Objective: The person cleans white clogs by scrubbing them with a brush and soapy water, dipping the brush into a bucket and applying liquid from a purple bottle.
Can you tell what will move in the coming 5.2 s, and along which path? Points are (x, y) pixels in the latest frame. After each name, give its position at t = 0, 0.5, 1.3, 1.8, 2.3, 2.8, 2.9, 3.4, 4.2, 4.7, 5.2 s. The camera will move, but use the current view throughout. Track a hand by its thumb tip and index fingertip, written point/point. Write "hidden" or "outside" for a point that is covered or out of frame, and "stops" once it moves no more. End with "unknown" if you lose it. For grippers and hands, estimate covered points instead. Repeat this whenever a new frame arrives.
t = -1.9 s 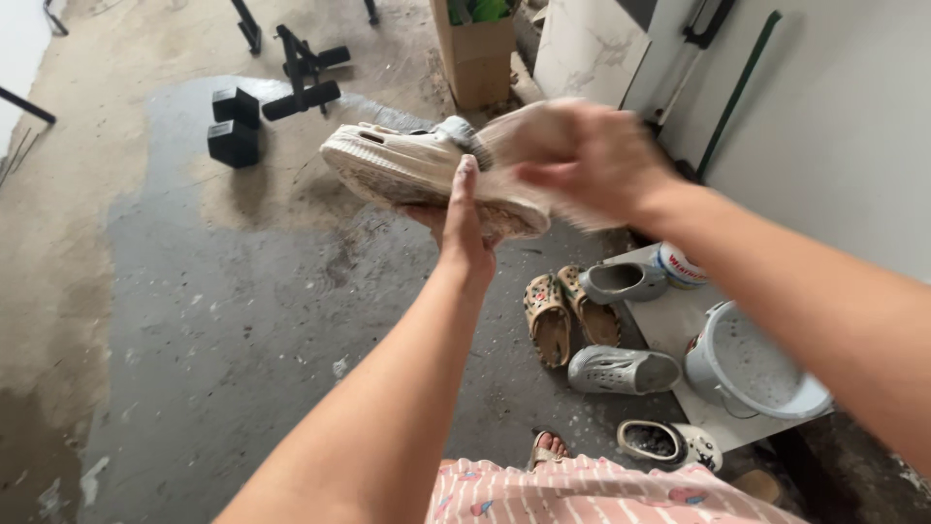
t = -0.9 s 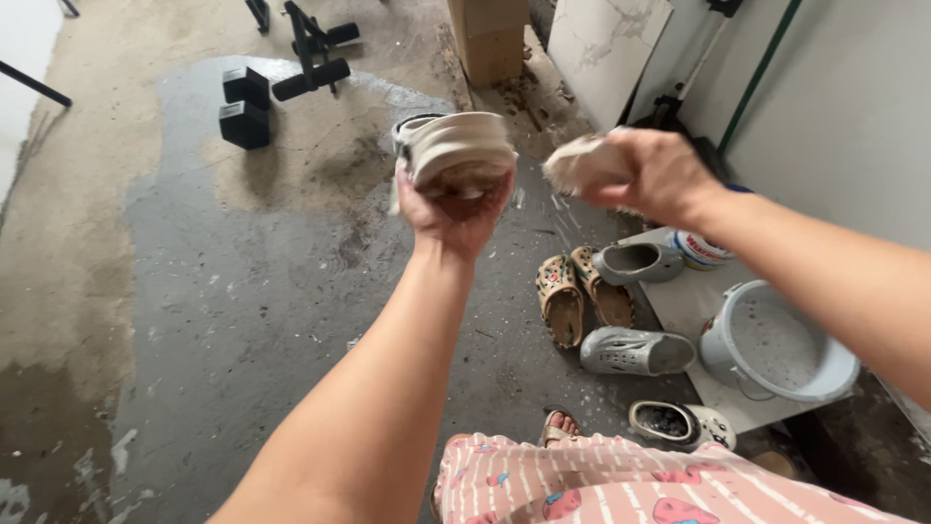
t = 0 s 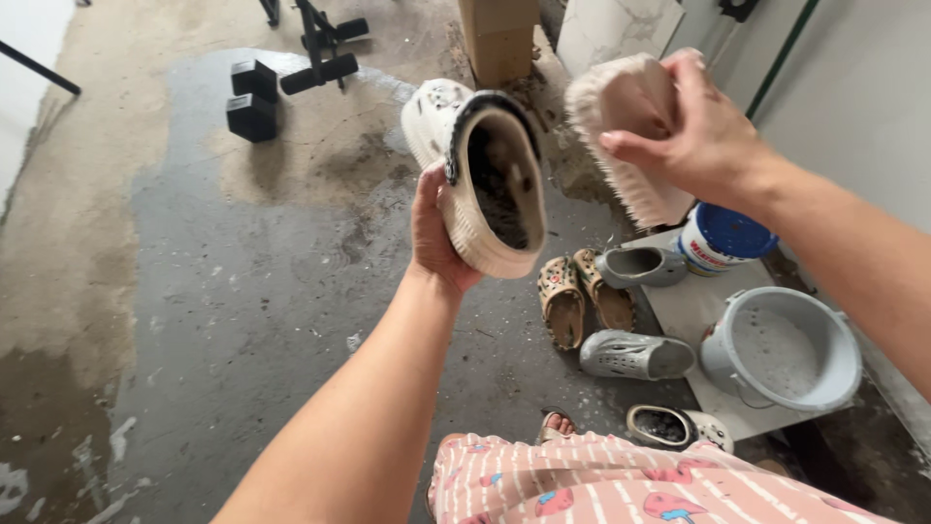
white clog with dark strap: (477, 175) (520, 185) (547, 219) (531, 183) (523, 199) (487, 171) (475, 182) (401, 218) (317, 244) (335, 227) (319, 242)
beige scrub brush with handle: (633, 134) (639, 152) (647, 177) (615, 227) (593, 183) (604, 263) (601, 256) (491, 220) (385, 227) (386, 196) (358, 234)
left hand: (437, 163)/(492, 145) (518, 162)/(545, 191) (534, 180)/(559, 212) (511, 159)/(557, 176) (501, 178)/(552, 188) (450, 157)/(498, 163) (440, 164)/(488, 166) (365, 199)/(429, 197) (279, 246)/(329, 209) (304, 223)/(354, 206) (277, 237)/(330, 205)
right hand: (607, 142)/(661, 89) (552, 212)/(564, 166) (592, 226)/(578, 205) (571, 174)/(577, 192) (585, 121)/(558, 145) (562, 234)/(559, 236) (553, 244)/(559, 235) (424, 226)/(427, 199) (368, 220)/(371, 182) (356, 176)/(360, 175) (351, 210)/(340, 212)

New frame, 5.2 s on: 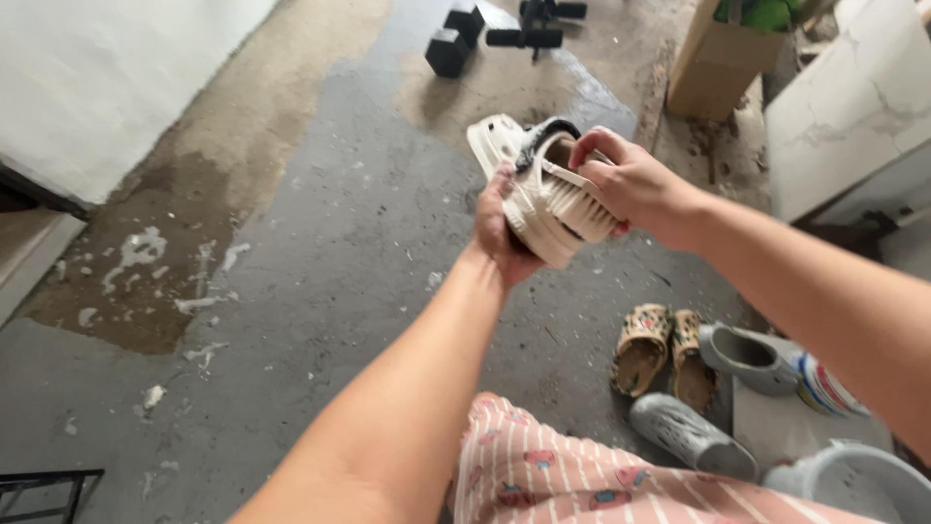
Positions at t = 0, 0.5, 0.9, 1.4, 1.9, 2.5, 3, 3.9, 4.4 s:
white clog with dark strap: (529, 186) (577, 207) (604, 171) (632, 201) (613, 188) (577, 170) (637, 170) (678, 188) (615, 192)
beige scrub brush with handle: (579, 196) (646, 227) (662, 233) (713, 226) (688, 231) (663, 240) (692, 213) (736, 238) (674, 219)
left hand: (502, 163)/(556, 159) (562, 185)/(593, 190) (594, 125)/(633, 138) (600, 163)/(642, 157) (591, 147)/(636, 155) (554, 140)/(607, 143) (615, 127)/(670, 139) (651, 153)/(700, 161) (569, 156)/(626, 149)
right hand: (586, 173)/(575, 169) (640, 201)/(633, 206) (668, 203)/(667, 165) (700, 180)/(700, 172) (685, 191)/(679, 165) (693, 217)/(683, 194) (714, 182)/(697, 150) (761, 216)/(764, 190) (688, 185)/(681, 159)

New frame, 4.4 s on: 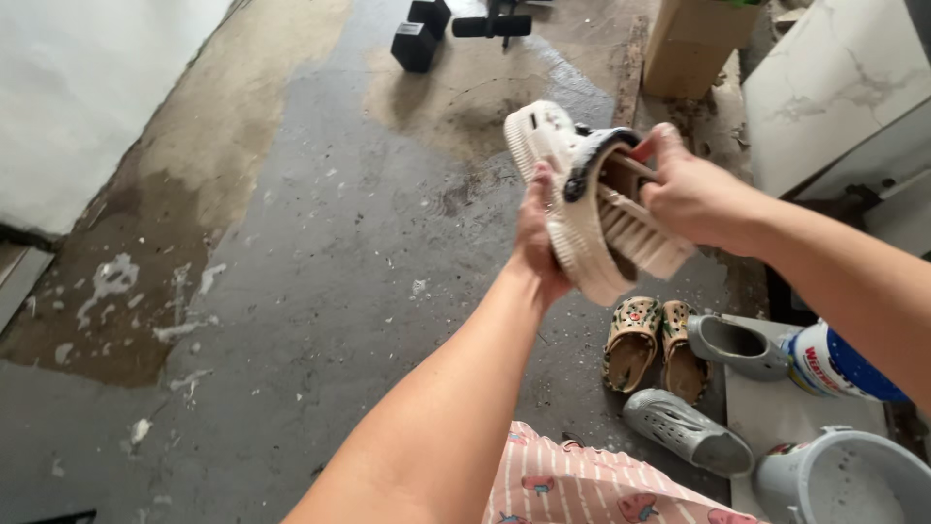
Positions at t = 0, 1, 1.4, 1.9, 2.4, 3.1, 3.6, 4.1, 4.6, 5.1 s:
white clog with dark strap: (579, 196) (626, 195) (595, 187) (578, 208) (622, 194) (751, 273) (800, 199) (786, 116) (816, 75) (843, 97)
beige scrub brush with handle: (640, 221) (707, 240) (751, 207) (727, 283) (755, 273) (873, 152) outside (921, 159) (837, 151) outside
left hand: (529, 163)/(586, 151) (595, 162)/(646, 170) (582, 159)/(582, 191) (566, 166)/(595, 180) (580, 171)/(635, 180) (730, 213)/(781, 253) (746, 145)/(825, 166) (783, 50)/(826, 98) (834, 10)/(859, 80) (881, 69)/(833, 115)
right hand: (650, 186)/(642, 158) (709, 222)/(710, 191) (802, 211)/(804, 166) (746, 278)/(760, 215) (784, 280)/(809, 217) (873, 131)/(911, 128) outside (897, 83)/(870, 126) (878, 74)/(823, 155) outside

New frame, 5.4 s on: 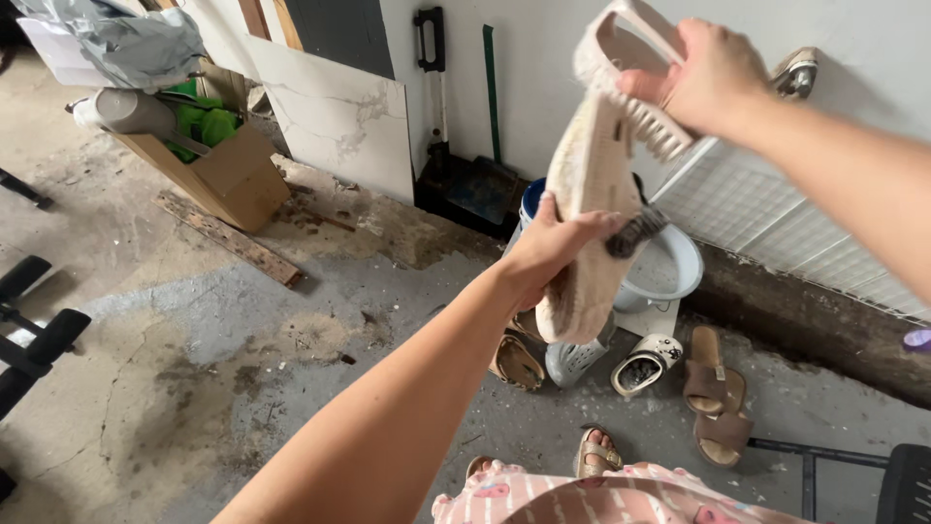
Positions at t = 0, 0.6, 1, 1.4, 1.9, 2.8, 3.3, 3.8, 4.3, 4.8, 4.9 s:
white clog with dark strap: (594, 218) (599, 241) (600, 225) (648, 189) (602, 150) (547, 178) (615, 154) (682, 159) (685, 179) (639, 175) (626, 171)
beige scrub brush with handle: (640, 80) (616, 173) (613, 126) (647, 71) (681, 129) (675, 216) (696, 143) (705, 47) (700, 44) (761, 73) (803, 122)
left hand: (609, 219)/(567, 199) (634, 212)/(593, 201) (618, 178)/(606, 171) (640, 184)/(661, 204) (548, 132)/(601, 127) (572, 160)/(507, 189) (675, 205)/(550, 158) (585, 144)/(580, 82) (696, 142)/(643, 88) (682, 114)/(645, 108) (644, 111)/(602, 109)
right hand: (614, 81)/(669, 66) (614, 191)/(661, 170) (602, 140)/(642, 117) (639, 49)/(628, 67) (681, 66)/(630, 123) (663, 203)/(697, 197) (668, 122)/(654, 156) (709, 101)/(686, 63) (728, 110)/(746, 96) (758, 62)/(756, 63) (757, 120)/(742, 131)

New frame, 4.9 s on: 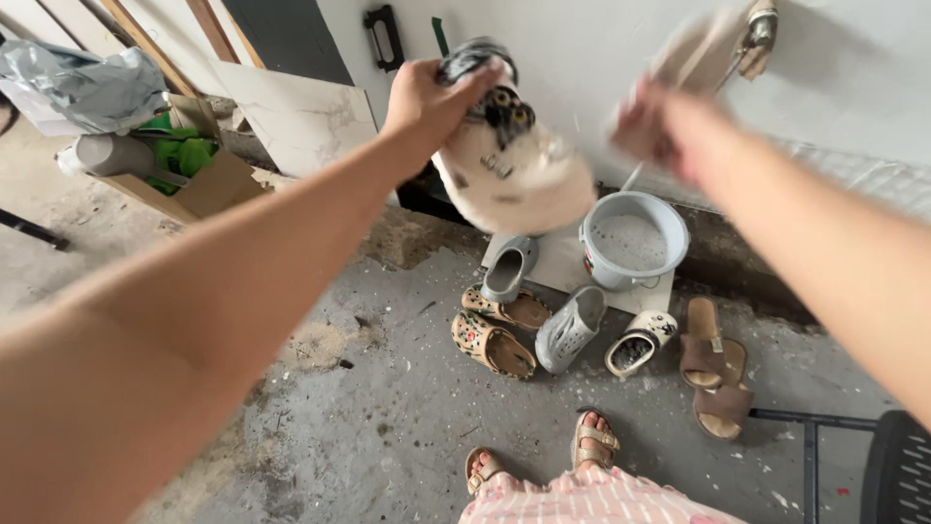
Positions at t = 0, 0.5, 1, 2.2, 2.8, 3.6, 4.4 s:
white clog with dark strap: (509, 148) (565, 124) (500, 133) (509, 159) (464, 160) (484, 126) (483, 147)
beige scrub brush with handle: (691, 73) (704, 111) (692, 50) (538, 48) (517, 94) (549, 75) (591, 101)
left hand: (506, 85)/(479, 87) (543, 84)/(532, 95) (463, 99)/(489, 108) (473, 134)/(493, 131) (481, 140)/(492, 135) (490, 178)/(498, 170) (476, 182)/(488, 166)
right hand: (640, 77)/(636, 91) (632, 111)/(607, 128) (679, 24)/(704, 16) (521, 7)/outside (526, 112)/(553, 76) (545, 103)/(568, 75) (582, 111)/(607, 89)

